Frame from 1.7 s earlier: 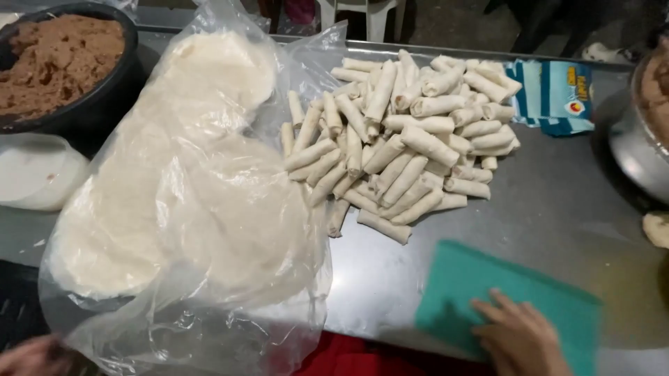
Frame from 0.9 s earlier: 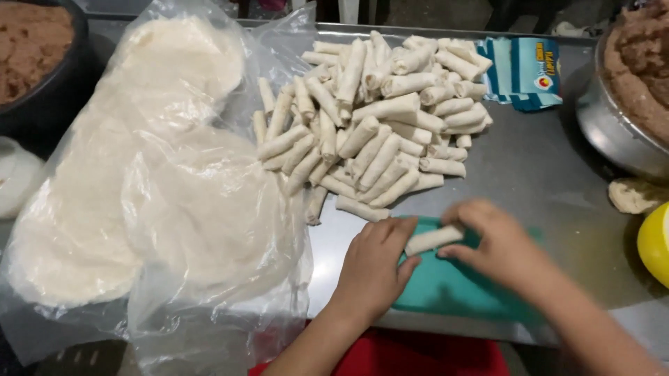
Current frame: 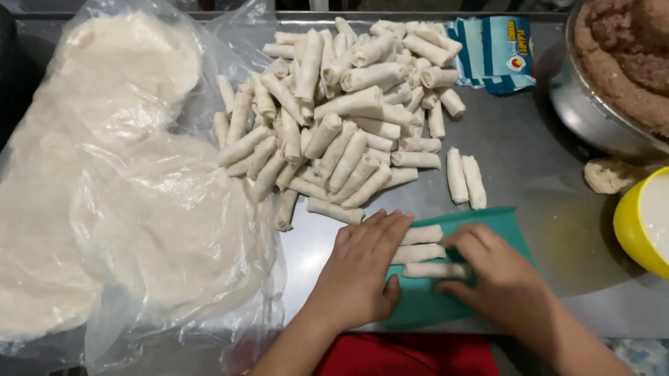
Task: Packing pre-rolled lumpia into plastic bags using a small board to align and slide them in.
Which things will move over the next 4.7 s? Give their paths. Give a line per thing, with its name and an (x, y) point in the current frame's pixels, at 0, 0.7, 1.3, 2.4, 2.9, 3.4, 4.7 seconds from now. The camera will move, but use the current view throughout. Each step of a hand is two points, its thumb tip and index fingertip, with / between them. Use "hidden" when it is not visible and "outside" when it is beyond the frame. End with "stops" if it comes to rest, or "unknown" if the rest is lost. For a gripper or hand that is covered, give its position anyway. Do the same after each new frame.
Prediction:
green plastic board: (455, 266) (463, 273) (473, 267) (473, 267) (473, 267) (473, 267) (425, 287)
lumpia roll: (416, 236) (418, 231) (421, 227) (427, 225) (409, 230) hidden hidden
pair of lumpia rolls: (465, 179) (473, 181) (431, 292) (428, 282) (426, 289) hidden hidden
lumpia roll: hidden hidden hidden (427, 312) (426, 314) hidden (379, 316)
left hand: (395, 276)/(407, 217) (418, 284)/(408, 219) (428, 298)/(415, 222) (429, 289)/(418, 222) (409, 266)/(373, 204) (445, 316)/(423, 269) (399, 331)/(380, 232)
right hand: (440, 290)/(441, 249) (460, 210)/(474, 175) (462, 315)/(447, 300) (459, 310)/(461, 312) (457, 255)/(449, 215) (340, 210)/(335, 214) (464, 245)/(450, 229)

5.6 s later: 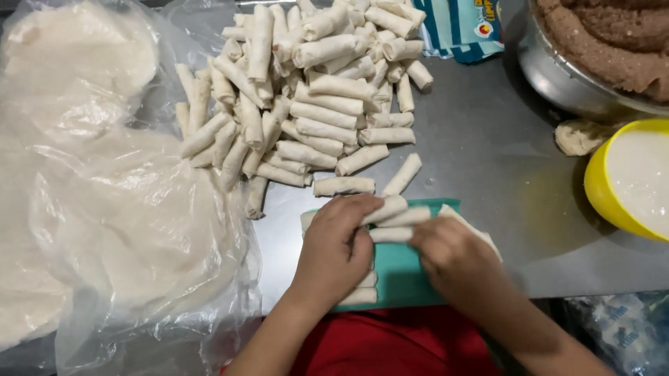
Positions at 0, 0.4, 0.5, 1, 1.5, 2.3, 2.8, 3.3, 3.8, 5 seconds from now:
stack of printed plastic bags: (462, 25) (462, 25) (462, 25) (462, 25) (462, 25) (462, 25) (462, 25) (462, 25) (462, 25) (455, 11)
lumpia roll: (468, 230) (475, 224) (481, 232) (438, 270) (412, 266) (416, 253) (411, 261) (404, 255) (405, 254) (410, 251)
pair of lumpia rolls: (373, 181) (373, 181) (373, 181) (373, 181) (373, 181) (373, 181) (389, 166) (421, 272) (410, 280) (414, 271)
left hand: (362, 231)/(384, 200) (406, 272)/(419, 217) (404, 266)/(413, 202) (416, 256)/(399, 217) (415, 278)/(405, 200) (417, 267)/(402, 201) (413, 275)/(400, 208) (410, 292)/(402, 203) (366, 257)/(363, 196) (428, 291)/(394, 197)
right hand: (420, 240)/(416, 235) (480, 249)/(484, 224) (484, 252)/(484, 231) (462, 280)/(455, 260) (429, 255)/(435, 249) (418, 178)/(409, 173) (401, 188)/(400, 175) (439, 279)/(431, 261) (439, 284)/(438, 269) (478, 48)/(468, 21)

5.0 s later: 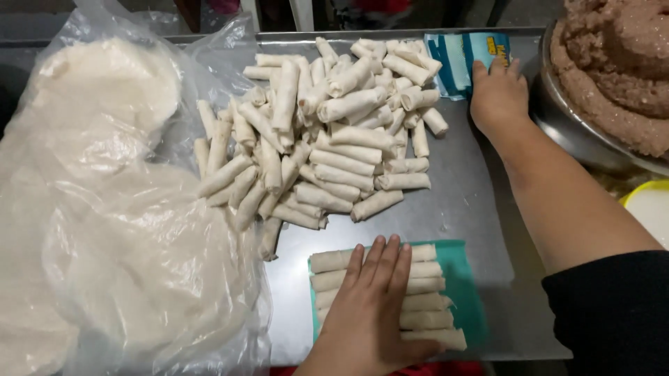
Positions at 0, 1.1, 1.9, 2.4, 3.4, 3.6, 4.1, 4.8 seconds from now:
stack of printed plastic bags: (467, 63) (516, 216) stops
printed plastic lumpia bag: hidden (509, 214) (515, 208) (540, 207) (428, 259) (414, 262) (411, 243) (424, 290)
two-row batch of lumpia rolls: (385, 298) (385, 296) (387, 302) (396, 341) stops
left hand: (442, 348)/(407, 246) (440, 343)/(407, 249) (444, 345)/(409, 249) (433, 328)/(404, 243) (438, 275)/(431, 268) (383, 260)/(375, 227) (426, 266)/(409, 240) (410, 281)/(402, 285)
right hand: (487, 94)/(478, 68) (524, 300)/(519, 265) (486, 187)/(525, 161) (513, 221)/(536, 186) (451, 272)/(455, 253) (432, 275)/(434, 264) (397, 308)/(394, 300) (452, 299)/(453, 321)

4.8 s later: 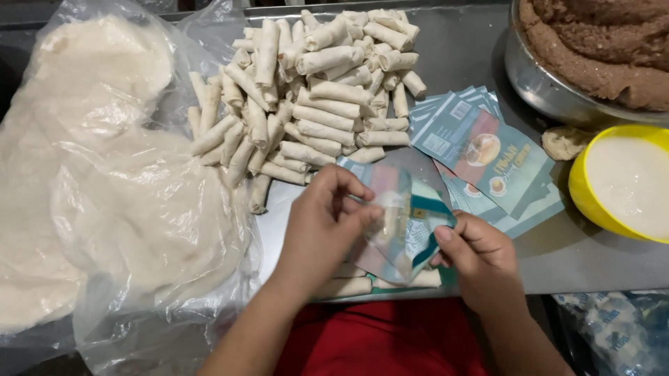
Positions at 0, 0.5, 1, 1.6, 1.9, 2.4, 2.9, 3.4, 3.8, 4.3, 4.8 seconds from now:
green plastic board: (397, 277) (397, 277) (397, 277) (397, 277) (383, 246) (440, 235) (433, 234) (433, 241) (430, 242) (426, 241) (424, 238)
printed plastic lumpia bag: (397, 222) (371, 223) (423, 216) (269, 208) (238, 199) (276, 241) (261, 230) (271, 227) stops
two-row batch of lumpia rolls: (366, 274) (366, 274) (366, 274) (366, 274) (363, 248) (432, 236) (411, 232) (420, 238) (417, 237) (414, 235) (411, 236)
left hand: (387, 218)/(379, 221) (408, 266)/(424, 230) (424, 259)/(431, 209) (337, 251)/(331, 224) (291, 234)/(301, 188) (340, 239)/(358, 219) (361, 233)/(356, 195) (419, 289)/(402, 194) (419, 297)/(398, 188) (411, 289)/(395, 191) (396, 303)/(401, 191)
right hand: (429, 241)/(431, 261) (420, 286)/(419, 285) (397, 232)/(408, 163) (369, 254)/(356, 191) (400, 314)/(345, 198) (464, 289)/(433, 195) (441, 296)/(416, 191) (423, 301)/(438, 210) (457, 240)/(453, 193) (412, 272)/(434, 203) (411, 303)/(410, 188)

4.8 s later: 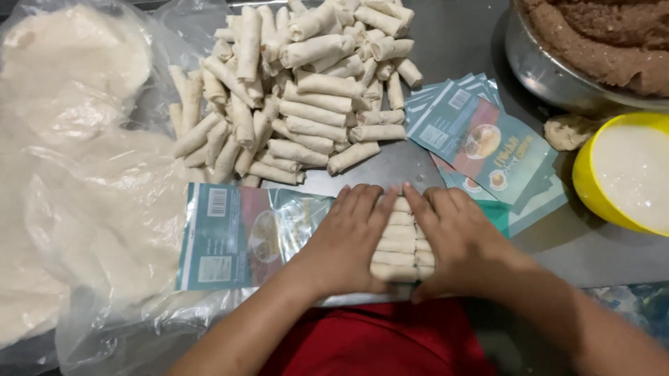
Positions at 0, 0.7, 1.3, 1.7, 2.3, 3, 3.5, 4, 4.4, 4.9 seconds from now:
green plastic board: (423, 238) (428, 234) (450, 225) (473, 261) (387, 273) (384, 239) (498, 242) outside (490, 175) (485, 158)
printed plastic lumpia bag: (256, 238) (251, 236) (289, 270) (300, 265) (341, 246) (353, 238) (468, 269) (384, 246) (367, 250) (394, 247)
two-row batch of lumpia rolls: (410, 238) (407, 236) (418, 228) (413, 276) (381, 271) (359, 235) (475, 258) (382, 244) (367, 250) (396, 250)
left hand: (396, 305)/(398, 190) (343, 231)/(329, 231) (327, 236)/(348, 218) (372, 261)/(404, 213) (376, 316)/(383, 263) (402, 330)/(407, 277) (395, 274)/(368, 209) (417, 211)/(420, 205) (468, 350)/(456, 245) (426, 350)/(431, 310)
right hand: (411, 304)/(408, 185) (423, 285)/(399, 194) (441, 278)/(408, 182) (428, 302)/(399, 239) (402, 325)/(440, 192) (446, 259)/(429, 248) (486, 206)/(509, 215) (634, 188)/(614, 201) (570, 231)/(535, 224) (460, 323)/(469, 287)

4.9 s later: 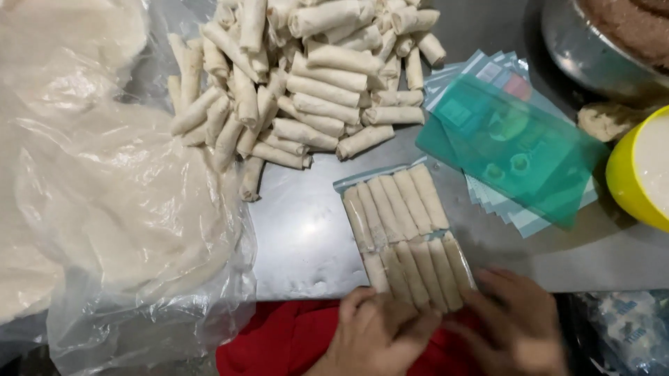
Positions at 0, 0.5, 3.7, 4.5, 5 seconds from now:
printed plastic lumpia bag: (402, 238) (392, 222) (411, 238) hidden hidden
two-row batch of lumpia rolls: (402, 240) (392, 222) (410, 234) hidden hidden
left hand: (430, 348)/(438, 306) (411, 331)/(401, 336) (402, 308)/(422, 293) (438, 254)/(441, 204) (455, 165)/(457, 160)
right hand: (465, 319)/(478, 282) (405, 283)/(402, 262) outside/(656, 236) outside unknown

